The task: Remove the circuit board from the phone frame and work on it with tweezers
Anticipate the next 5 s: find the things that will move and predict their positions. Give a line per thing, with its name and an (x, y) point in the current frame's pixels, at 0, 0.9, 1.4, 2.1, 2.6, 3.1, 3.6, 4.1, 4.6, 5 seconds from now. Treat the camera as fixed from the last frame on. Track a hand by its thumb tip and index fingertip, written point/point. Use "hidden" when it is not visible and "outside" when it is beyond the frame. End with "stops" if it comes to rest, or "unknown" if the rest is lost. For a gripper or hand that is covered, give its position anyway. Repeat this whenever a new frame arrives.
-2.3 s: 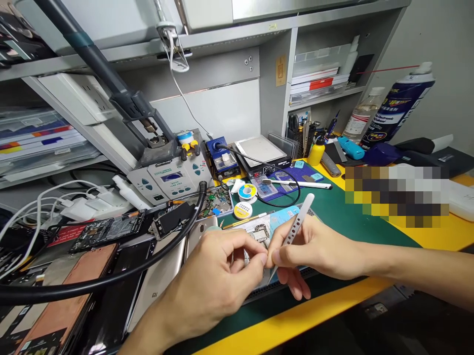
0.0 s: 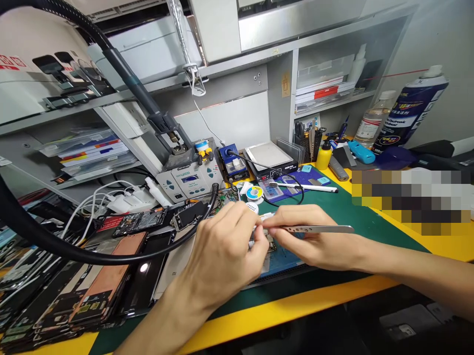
perforated metal tweezers: (307, 229) (310, 221) (302, 232) (302, 224) (302, 225) (308, 241) (307, 243) (306, 228) (309, 241) (306, 250)
left hand: (256, 224)/(259, 230) (258, 212)/(263, 219) (251, 221)/(256, 226) (256, 230)/(257, 229) (259, 231)/(258, 232) (254, 233)/(257, 233) (256, 233)/(259, 234) (256, 226)/(255, 229) (256, 227)/(257, 227) (255, 227)/(260, 230)
right hand: (272, 230)/(259, 231) (276, 218)/(265, 220) (271, 232)/(254, 223) (268, 235)/(250, 231) (266, 236)/(257, 243) (271, 237)/(253, 234) (271, 237)/(256, 236) (267, 232)/(247, 228) (273, 232)/(255, 225) (275, 231)/(259, 228)

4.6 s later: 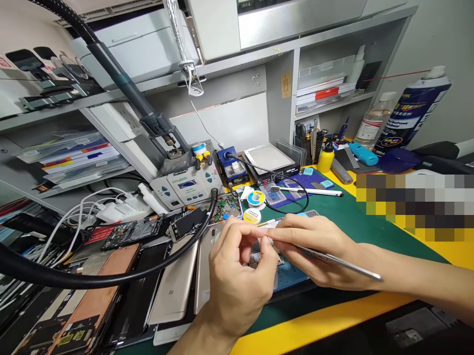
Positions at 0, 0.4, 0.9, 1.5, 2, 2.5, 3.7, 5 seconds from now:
perforated metal tweezers: (326, 258) (321, 267) (322, 252) (314, 234) (319, 234) (319, 239) (309, 243) (301, 207)
phone circuit board: (259, 256) (259, 256) (259, 256) (259, 256) (259, 256) (259, 256) (259, 256) (262, 222)
left hand: (263, 241)/(264, 241) (262, 241)/(268, 244) (265, 243)/(264, 249) (263, 239)/(262, 246) (270, 246)/(271, 245) (276, 245)/(278, 256) (279, 256)/(286, 270) (252, 236)/(255, 209)
right hand: (283, 246)/(263, 239) (284, 244)/(267, 241) (280, 250)/(260, 251) (273, 245)/(255, 236) (278, 246)/(266, 251) (278, 252)/(283, 264) (282, 263)/(287, 272) (272, 219)/(272, 215)

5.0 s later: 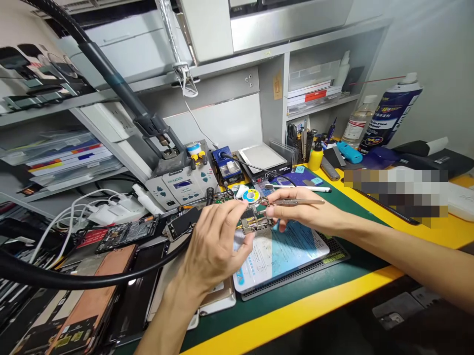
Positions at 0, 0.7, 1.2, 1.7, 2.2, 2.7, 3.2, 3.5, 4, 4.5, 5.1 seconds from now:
perforated metal tweezers: (291, 202) (301, 191) (297, 199) (293, 207) (294, 207) (289, 206) (306, 186) (302, 186) (289, 194) stops
phone circuit board: (256, 218) (262, 196) (260, 210) (258, 227) (254, 228) (254, 228) (258, 235) stops
left hand: (247, 231)/(249, 206) (165, 211)/(169, 208) (219, 215)/(217, 199) (253, 244)/(248, 208) (247, 242)/(245, 212) (242, 244)/(242, 214) (244, 252)/(243, 222) stops
right hand: (265, 214)/(265, 211) (270, 194)/(275, 196) unknown

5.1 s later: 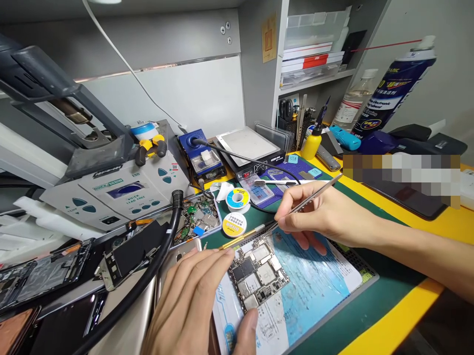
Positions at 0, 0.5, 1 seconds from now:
right hand: (282, 229)/(285, 227) (278, 232)/(284, 233) (276, 238)/(276, 233)

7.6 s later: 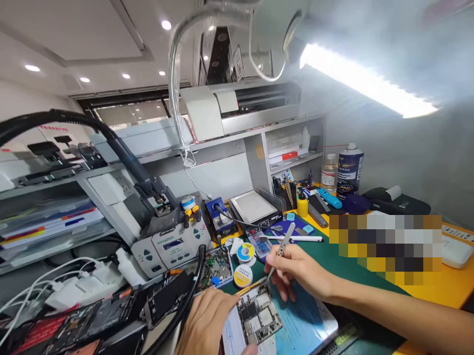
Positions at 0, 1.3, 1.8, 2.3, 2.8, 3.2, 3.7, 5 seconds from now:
perforated metal tweezers: (280, 252) (279, 262) (283, 268) (298, 290) (301, 314) (302, 316) (300, 326) (301, 312)
right hand: (263, 255)/(269, 271) (259, 285)/(272, 296) (262, 286)/(267, 296) (272, 308)/(260, 309) (272, 317)/(259, 314) (274, 319)/(265, 310) (273, 315)/(262, 311) (273, 311)/(263, 310)

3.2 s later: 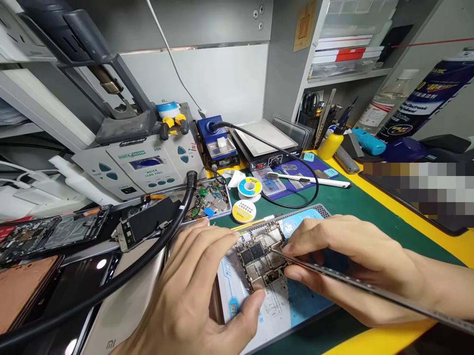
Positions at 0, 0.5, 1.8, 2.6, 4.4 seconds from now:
perforated metal tweezers: (367, 288) (366, 303) (378, 289) (353, 294) (289, 174)
right hand: (298, 272)/(291, 264) (299, 268)/(288, 267) (303, 267)/(289, 265) (289, 269)/(269, 261) (298, 185)/(297, 179)

